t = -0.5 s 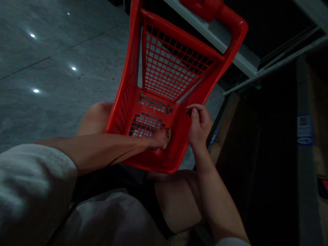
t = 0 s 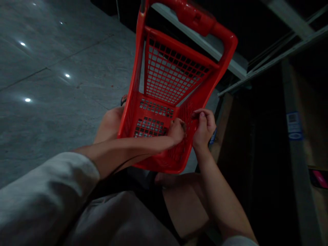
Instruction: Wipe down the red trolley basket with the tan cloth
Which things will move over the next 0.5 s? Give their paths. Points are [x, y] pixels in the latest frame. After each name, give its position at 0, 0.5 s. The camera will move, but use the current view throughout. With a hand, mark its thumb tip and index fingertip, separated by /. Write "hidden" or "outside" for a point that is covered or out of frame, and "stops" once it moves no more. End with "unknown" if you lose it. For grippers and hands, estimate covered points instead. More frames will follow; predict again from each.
tan cloth: [182, 127] [183, 113]
left hand: [186, 128]/[185, 126] [190, 110]/[191, 106]

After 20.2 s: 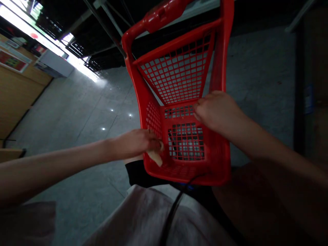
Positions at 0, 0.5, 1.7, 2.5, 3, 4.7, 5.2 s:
red shopping trolley: [182, 106] [176, 104] [172, 108] [177, 107] [176, 109] [177, 105] [179, 100]
tan cloth: [155, 152] [160, 122] hidden [195, 98] [201, 63] [167, 96] [174, 110]
left hand: [155, 157]/[160, 159] [156, 122]/[157, 121] [163, 91]/[160, 88] [194, 97]/[198, 97] [196, 71]/[196, 70] [172, 99]/[167, 96] unknown
right hand: [199, 110]/[202, 113] [189, 117]/[191, 121] [191, 114]/[190, 118] [193, 111]/[196, 110] [192, 112]/[196, 113] [190, 108]/[193, 111] [194, 101]/[197, 104]

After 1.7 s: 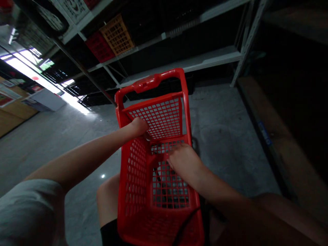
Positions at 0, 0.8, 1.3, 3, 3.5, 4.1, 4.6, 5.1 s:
red shopping trolley: [156, 152] [161, 150] [161, 152] [161, 148] [163, 143] [159, 141] [148, 141] [145, 141]
tan cloth: hidden [178, 137] [177, 112] [154, 134] [160, 149] [172, 175] [131, 163] [132, 141]
left hand: [149, 133]/[146, 130] [177, 136]/[180, 136] [174, 117]/[175, 117] [158, 137]/[153, 135] unknown
right hand: [173, 158]/[174, 161] [175, 155]/[178, 153] [174, 156]/[178, 155] [172, 151]/[176, 153] [175, 146]/[178, 147] [168, 146]/[174, 147] [135, 163]/[136, 153] [135, 169]/[140, 157]

